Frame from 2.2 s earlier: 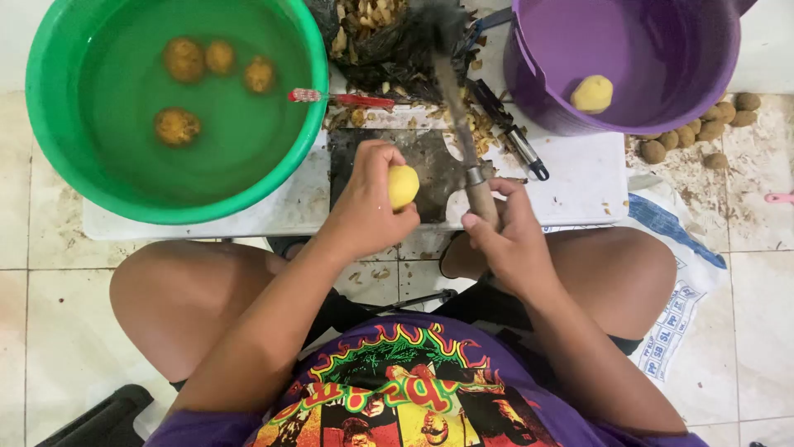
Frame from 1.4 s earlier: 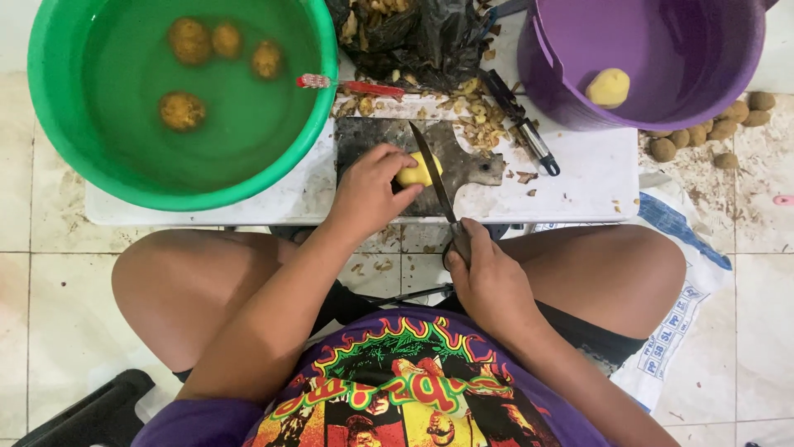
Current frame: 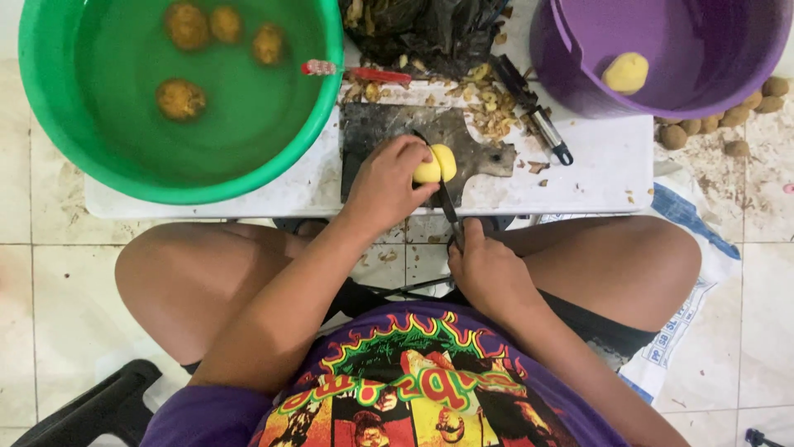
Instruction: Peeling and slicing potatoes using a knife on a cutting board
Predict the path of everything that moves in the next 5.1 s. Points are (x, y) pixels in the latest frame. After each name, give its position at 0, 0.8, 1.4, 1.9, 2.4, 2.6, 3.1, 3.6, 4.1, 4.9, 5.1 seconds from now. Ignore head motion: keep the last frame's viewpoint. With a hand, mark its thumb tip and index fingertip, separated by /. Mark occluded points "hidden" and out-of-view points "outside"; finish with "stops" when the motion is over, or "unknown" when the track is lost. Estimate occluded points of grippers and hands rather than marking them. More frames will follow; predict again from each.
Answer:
kitchen knife with dark blade: (448, 206) (453, 193) (449, 191) (441, 185) (437, 185) (436, 200) (424, 165) (433, 194) (436, 199) (441, 204) (444, 207)
peeled yellow potato: (431, 164) (407, 155) (411, 156) (412, 155) (410, 157) (410, 158) (409, 160) (409, 160) (414, 162) (417, 164) (403, 150)
left hand: (434, 186)/(428, 160) (408, 177)/(412, 134) (410, 174)/(408, 145) (408, 172)/(408, 150) (408, 173)/(408, 151) (408, 175)/(407, 152) (474, 249)/(502, 238) (465, 324)/(489, 307) (419, 183)/(422, 152) (417, 177)/(413, 156) (406, 163)/(402, 144)
right hand: (453, 251)/(468, 230) (457, 244)/(468, 221) (459, 243)/(467, 211) (451, 243)/(460, 210) (449, 244)/(460, 215) (445, 246)/(457, 223) (449, 243)/(460, 217) (445, 246)/(456, 220) (445, 247)/(457, 225) (453, 258)/(466, 235) (460, 267)/(474, 248)

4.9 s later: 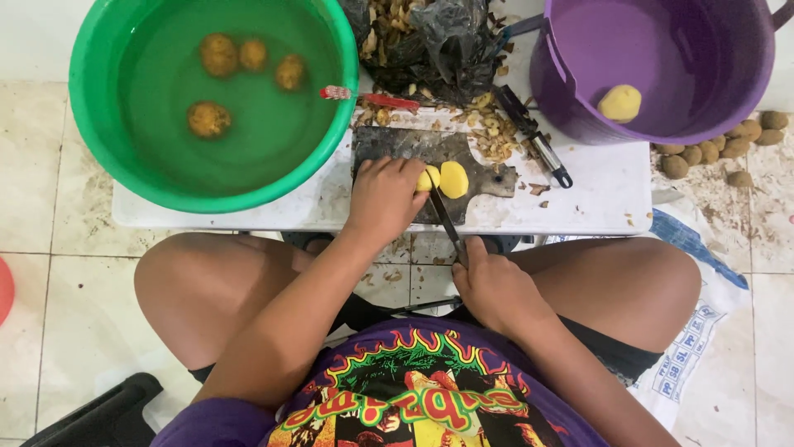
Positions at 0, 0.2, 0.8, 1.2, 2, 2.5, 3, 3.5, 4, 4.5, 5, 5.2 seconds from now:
kitchen knife with dark blade: (445, 219) (448, 221) (451, 217) (442, 218) (440, 218) (442, 223) (442, 223) (442, 221) (433, 228) (429, 222) (426, 224) (427, 230)
peeled yellow potato: (423, 180) (410, 166) (410, 177) (409, 175) (408, 174) (408, 174) (397, 193) (384, 182) (366, 202) (392, 189) stops
left hand: (422, 192)/(419, 172) (412, 180)/(409, 161) (405, 198)/(411, 169) (405, 190)/(405, 172) (405, 189)/(405, 174) (407, 185)/(406, 172) (389, 192)/(397, 196) (384, 195)/(382, 173) (365, 213)/(366, 192) (388, 195)/(390, 184) stops
right hand: (456, 270)/(470, 249) (463, 279)/(477, 262) (460, 270)/(468, 247) (454, 272)/(463, 247) (453, 273)/(465, 253) (456, 272)/(469, 253) (455, 273)/(463, 253) (456, 272)/(464, 250) (455, 280)/(461, 255) (447, 274)/(450, 249) (446, 276)/(448, 252) (447, 281)/(452, 258)

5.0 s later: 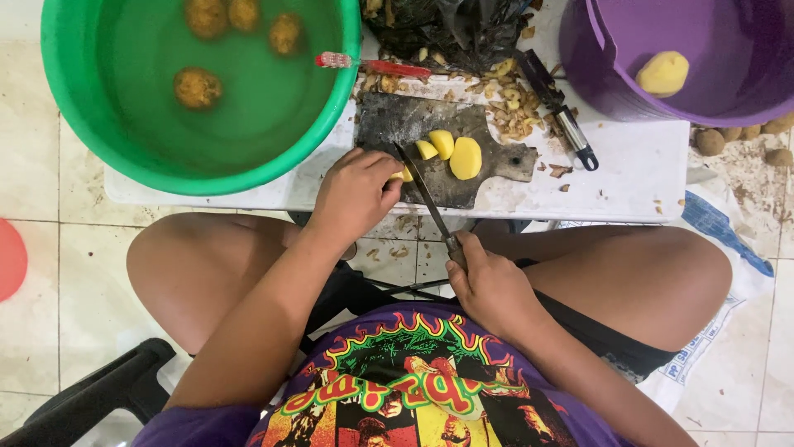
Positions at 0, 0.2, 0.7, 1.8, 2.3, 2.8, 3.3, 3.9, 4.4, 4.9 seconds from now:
kitchen knife with dark blade: (433, 210) (434, 217) (445, 226) (442, 224) (442, 225) (440, 219) (442, 218) (446, 222) stops
right hand: (453, 267)/(456, 240) (453, 273)/(460, 247) (470, 284)/(476, 259) (466, 283)/(473, 254) (467, 285)/(473, 256) (464, 275)/(468, 251) (462, 277)/(468, 251) (470, 283)/(474, 259) (474, 276)/(480, 250) (478, 290)/(485, 263)

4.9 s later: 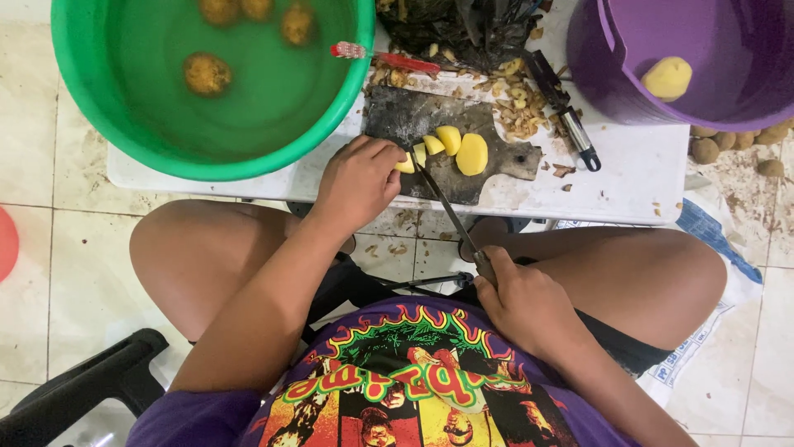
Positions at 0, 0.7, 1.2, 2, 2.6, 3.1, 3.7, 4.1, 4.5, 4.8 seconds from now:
right hand: (481, 284)/(488, 259) (464, 269)/(470, 244) (461, 267)/(468, 244) (467, 277)/(476, 250) (479, 277)/(486, 250) (466, 273)/(473, 245) (464, 272)/(472, 247) (469, 275)/(475, 250) (477, 283)/(485, 257) (486, 287)/(489, 261)

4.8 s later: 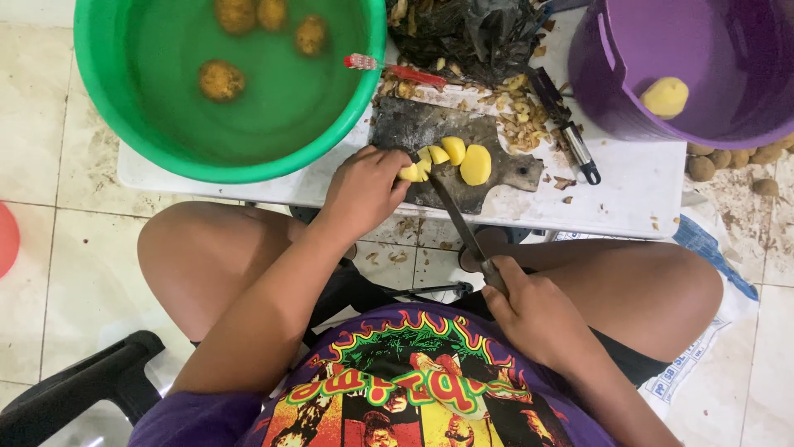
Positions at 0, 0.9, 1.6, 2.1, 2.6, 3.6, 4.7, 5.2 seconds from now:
kitchen knife with dark blade: (464, 231) (450, 220) (448, 216) (447, 217) (446, 223) (463, 223) (449, 227) (460, 230)
right hand: (488, 295)/(491, 269) (471, 280)/(476, 258) (471, 279)/(475, 258) (470, 281)/(474, 257) (468, 282)/(475, 258) (485, 290)/(491, 263) (468, 284)/(478, 262) (486, 296)/(492, 271)

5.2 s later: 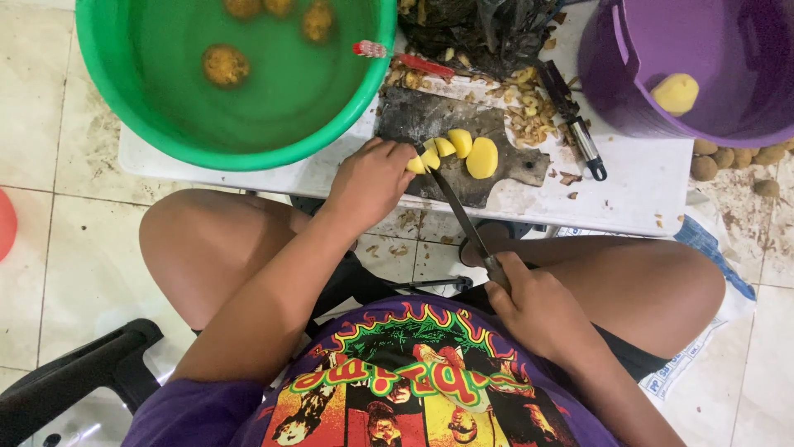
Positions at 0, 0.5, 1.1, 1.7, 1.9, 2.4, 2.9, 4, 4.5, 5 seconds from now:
kitchen knife with dark blade: (465, 223) (453, 212) (451, 218) (465, 222) (455, 214) (451, 212) (450, 211) (452, 221) (476, 225) (457, 214)
right hand: (489, 289)/(495, 265) (474, 275)/(481, 253) (466, 276)/(477, 253) (488, 288)/(493, 262) (474, 277)/(480, 253) (471, 276)/(477, 258) (472, 275)/(478, 255) (471, 282)/(481, 261) (497, 284)/(502, 260) (476, 274)/(482, 249)

